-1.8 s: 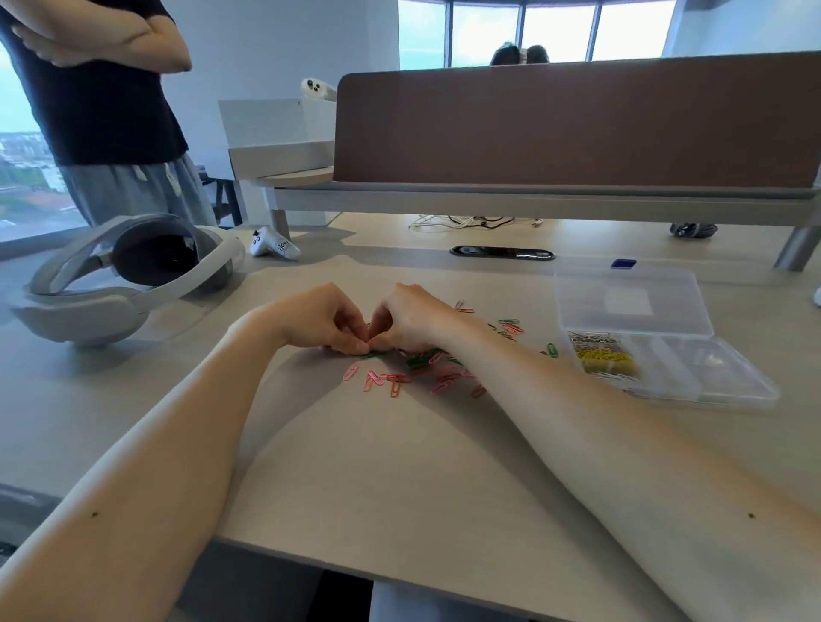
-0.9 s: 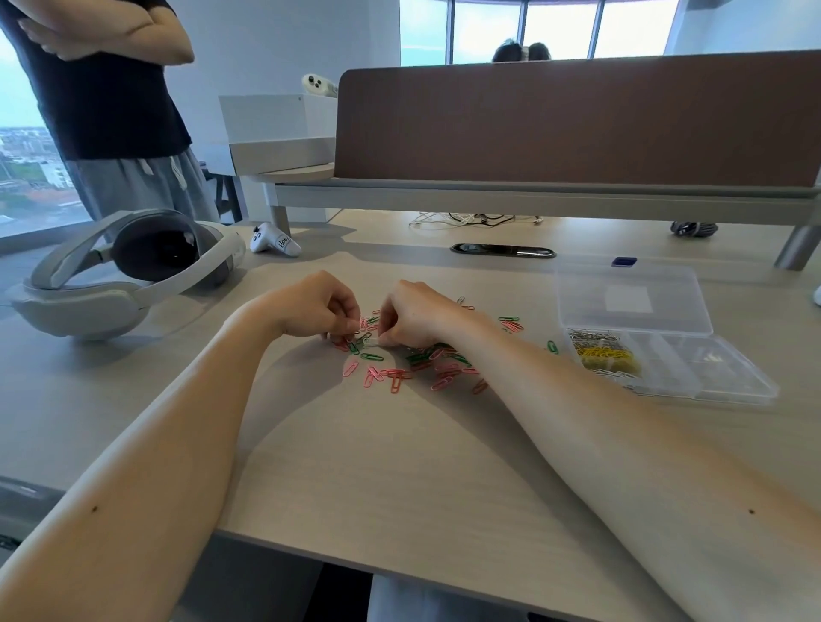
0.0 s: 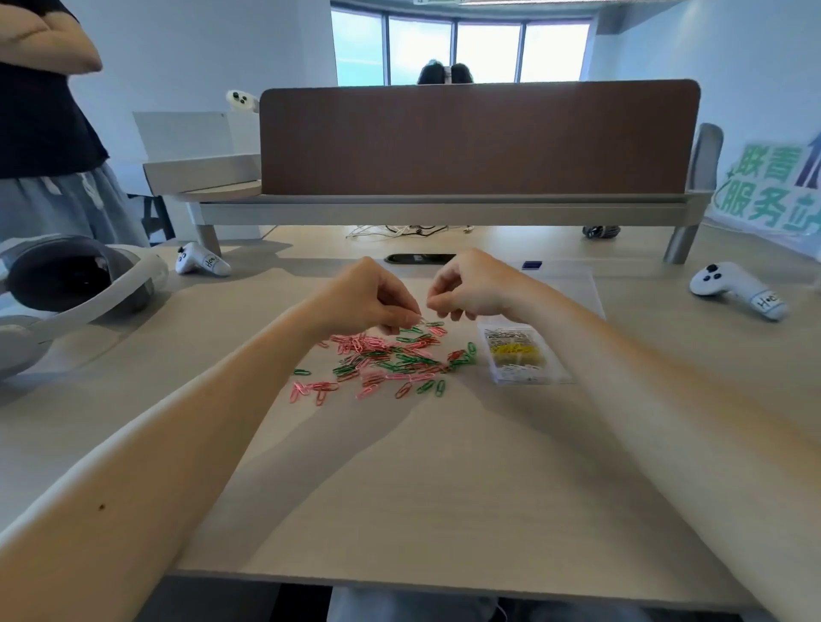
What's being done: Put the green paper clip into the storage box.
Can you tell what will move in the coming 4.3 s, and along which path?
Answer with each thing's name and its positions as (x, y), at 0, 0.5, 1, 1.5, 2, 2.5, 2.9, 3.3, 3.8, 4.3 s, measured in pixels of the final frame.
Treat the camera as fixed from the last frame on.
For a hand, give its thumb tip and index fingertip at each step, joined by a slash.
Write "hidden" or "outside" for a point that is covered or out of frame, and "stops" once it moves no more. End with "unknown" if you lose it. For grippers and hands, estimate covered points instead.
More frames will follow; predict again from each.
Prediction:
silver paper clip: (422, 319) (531, 357) hidden hidden hidden hidden hidden hidden hidden hidden
green paper clip: hidden hidden hidden (437, 363) (442, 333) (455, 325) (503, 299) (566, 309) (574, 334) (574, 334)
green paper clip: hidden hidden hidden (455, 364) (462, 350) (477, 320) (510, 301) (574, 310) (575, 335) (575, 335)
left hand: (415, 320)/(419, 316) (525, 359)/(532, 353) (466, 326)/(470, 322) (435, 359)/(434, 356) (437, 330)/(437, 333) (447, 331)/(452, 322) (498, 304)/(502, 295) (562, 312)/(565, 303) (531, 310)/(532, 309) (420, 319)/(425, 314)
right hand: (429, 303)/(430, 309) (517, 329)/(516, 333) (508, 325)/(503, 325) (462, 364)/(460, 359) (468, 344)/(464, 348) (482, 322)/(480, 325) (509, 298)/(506, 297) (573, 305)/(569, 309) (579, 329)/(573, 330) (506, 304)/(501, 306)

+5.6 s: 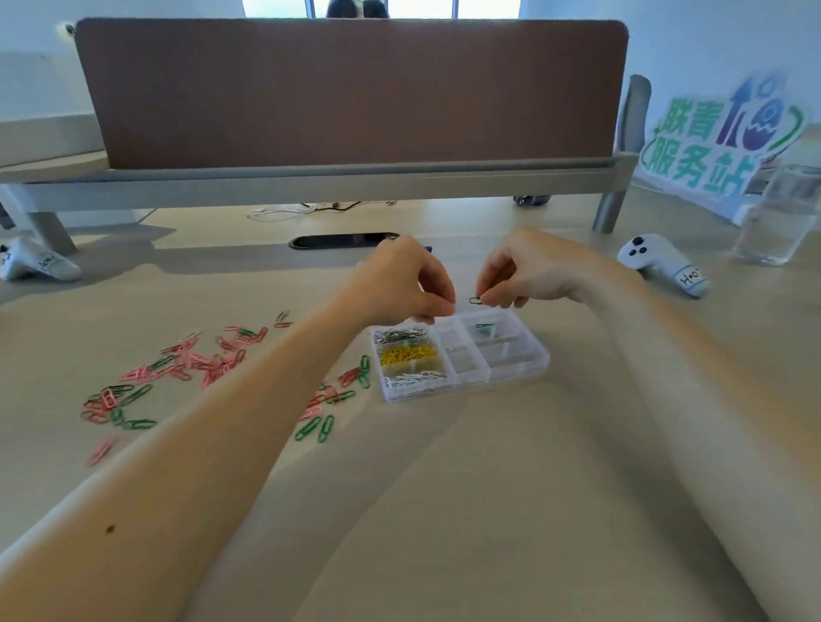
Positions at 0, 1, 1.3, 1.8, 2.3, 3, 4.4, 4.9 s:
green paper clip: (399, 335) (415, 337) (435, 309) (484, 329) hidden hidden hidden hidden
green paper clip: (477, 301) (481, 326) (481, 326) (481, 326) hidden hidden hidden hidden
left hand: (449, 308)/(449, 305) (415, 331)/(416, 330) (426, 308)/(429, 309) (459, 298)/(462, 295) (272, 314)/(278, 308) (299, 350)/(296, 351) (287, 394)/(297, 382) (291, 392)/(298, 380)
right hand: (483, 301)/(478, 300) (501, 321)/(510, 316) (501, 322)/(509, 319) (490, 293)/(497, 297) (337, 313)/(331, 312) (323, 347)/(317, 349) (317, 382)/(316, 375) (314, 391)/(307, 382)

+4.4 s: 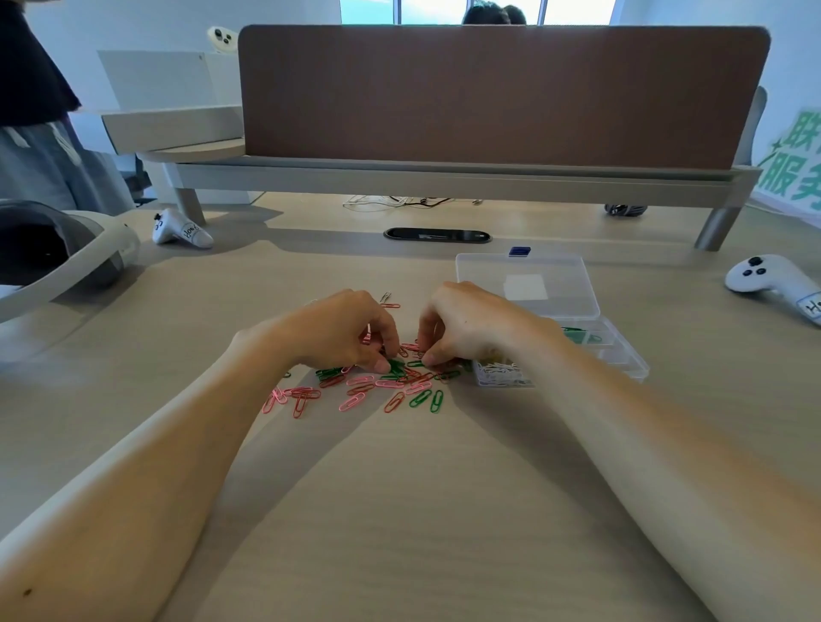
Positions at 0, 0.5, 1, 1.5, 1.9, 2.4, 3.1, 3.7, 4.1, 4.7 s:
green paper clip: (394, 365) (399, 366) (394, 354) (403, 331) (512, 314) (579, 320) (578, 334) hidden hidden hidden
green paper clip: hidden hidden (416, 362) (422, 339) (549, 301) (585, 320) (585, 337) hidden hidden hidden
bunch of green paper clips: hidden hidden hidden hidden hidden hidden hidden (389, 346) (368, 351) (363, 328)
left hand: (392, 367)/(401, 357) (395, 365)/(400, 356) (391, 354)/(393, 349) (396, 335)/(394, 329) (501, 315)/(499, 311) (575, 314)/(577, 308) (521, 300)/(528, 296) (384, 347)/(391, 337) (363, 349)/(372, 343) (356, 330)/(367, 322)
right hand: (419, 360)/(419, 353) (416, 368)/(410, 359) (416, 362)/(415, 357) (428, 338)/(426, 340) (555, 306)/(555, 306) (588, 320)/(580, 313) (567, 313)/(559, 309) (443, 351)/(440, 344) (403, 340)/(400, 336) (391, 333)/(393, 338)

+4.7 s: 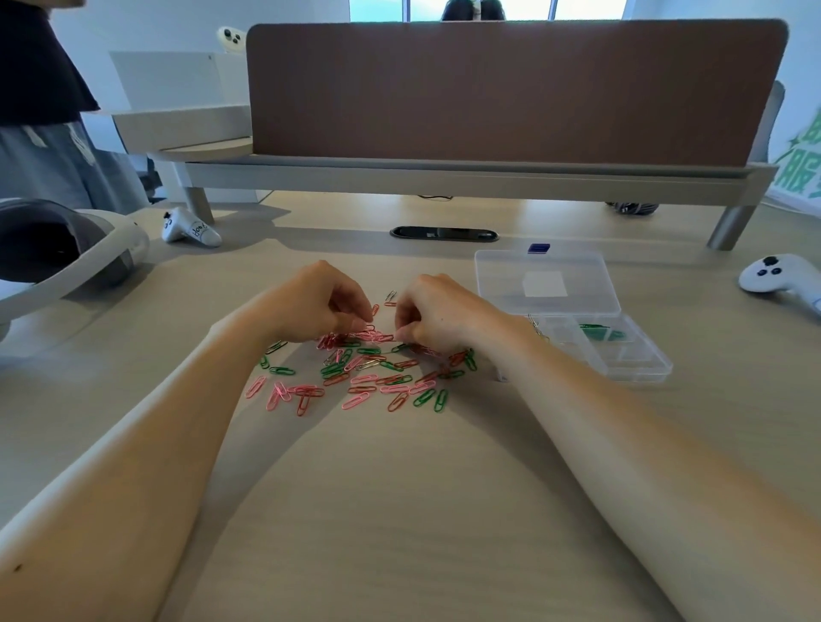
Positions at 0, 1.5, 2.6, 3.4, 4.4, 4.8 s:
bunch of green paper clips: (368, 326) (350, 336) (341, 338) (343, 342) (340, 366) (341, 367)
bunch of green paper clips: (400, 346) (372, 350) (389, 341) (379, 349) (384, 368) (385, 364)
left hand: (361, 328)/(372, 320) (345, 336)/(354, 331) (336, 345)/(341, 338) (333, 343)/(342, 336) (332, 372)/(343, 360) (339, 371)/(347, 364)
right hand: (396, 331)/(398, 336) (370, 345)/(367, 341) (395, 337)/(388, 345) (387, 346)/(385, 351) (377, 364)/(381, 362) (384, 353)/(386, 357)

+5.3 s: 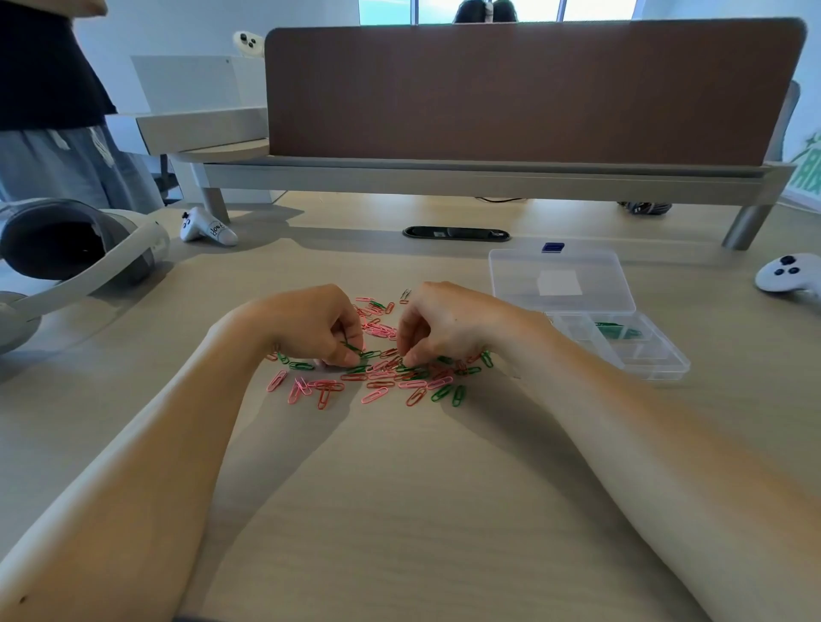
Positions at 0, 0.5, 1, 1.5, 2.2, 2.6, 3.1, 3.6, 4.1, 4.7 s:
bunch of green paper clips: (357, 355) (363, 364) (374, 337) (582, 302) (614, 329) hidden hidden hidden hidden hidden
bunch of green paper clips: (403, 367) (411, 365) (421, 332) (610, 301) (625, 331) hidden hidden hidden hidden hidden
bunch of green paper clips: hidden hidden hidden hidden hidden hidden hidden hidden (444, 360) (464, 368)
bunch of green paper clips: hidden hidden hidden hidden hidden hidden (485, 345) (478, 345) (497, 369) (492, 372)
left hand: (356, 361)/(356, 358) (361, 366)/(364, 362) (368, 344)/(371, 343) (570, 300)/(569, 299) (609, 300)/(609, 291) (493, 311)/(489, 311) (472, 348)/(473, 345) (458, 332)/(457, 330) (449, 356)/(445, 354) (461, 364)/(469, 364)
right hand: (402, 362)/(396, 356) (408, 359)/(408, 361) (424, 333)/(425, 333) (613, 307)/(615, 305) (634, 317)/(623, 311) (562, 303)/(557, 300) (483, 335)/(481, 334) (480, 341)/(486, 340) (492, 361)/(493, 357) (495, 373)/(495, 369)

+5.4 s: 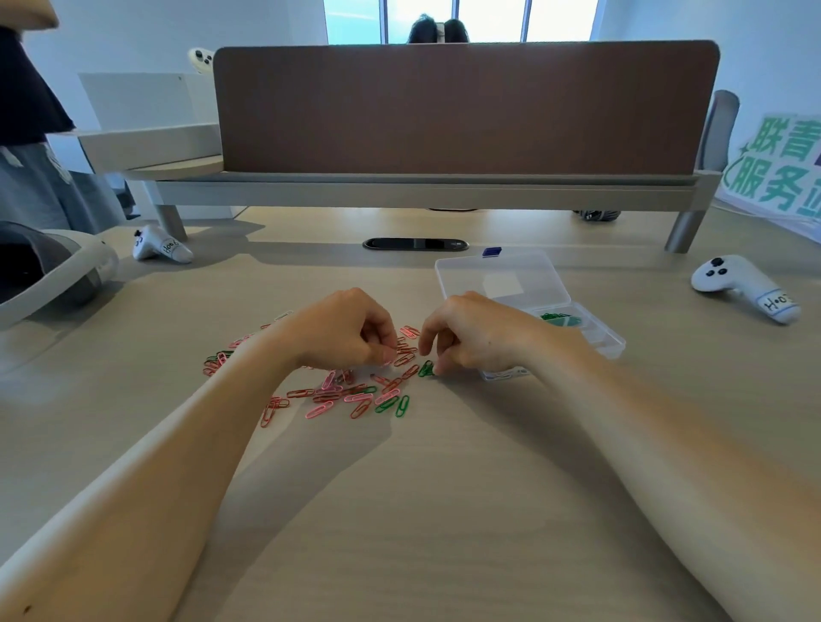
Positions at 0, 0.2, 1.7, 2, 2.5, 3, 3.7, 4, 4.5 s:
bunch of green paper clips: (394, 355) (396, 384) (393, 395) (439, 334) (547, 303) (550, 327) hidden hidden hidden
bunch of green paper clips: (427, 369) (426, 370) (402, 396) (454, 330) (551, 304) (560, 327) hidden hidden hidden
left hand: (393, 354)/(397, 354) (398, 384)/(398, 384) (385, 393)/(383, 398) (434, 344)/(431, 339) (545, 297)/(544, 294) (546, 310)/(547, 301) (467, 299)/(469, 299) (335, 298)/(339, 294) (326, 308)/(335, 308)
right hand: (431, 369)/(420, 357) (427, 370)/(419, 363) (409, 391)/(404, 389) (459, 338)/(461, 335) (554, 305)/(548, 298) (564, 311)/(560, 310) (483, 297)/(476, 299) (392, 313)/(385, 312) (354, 336)/(349, 336)

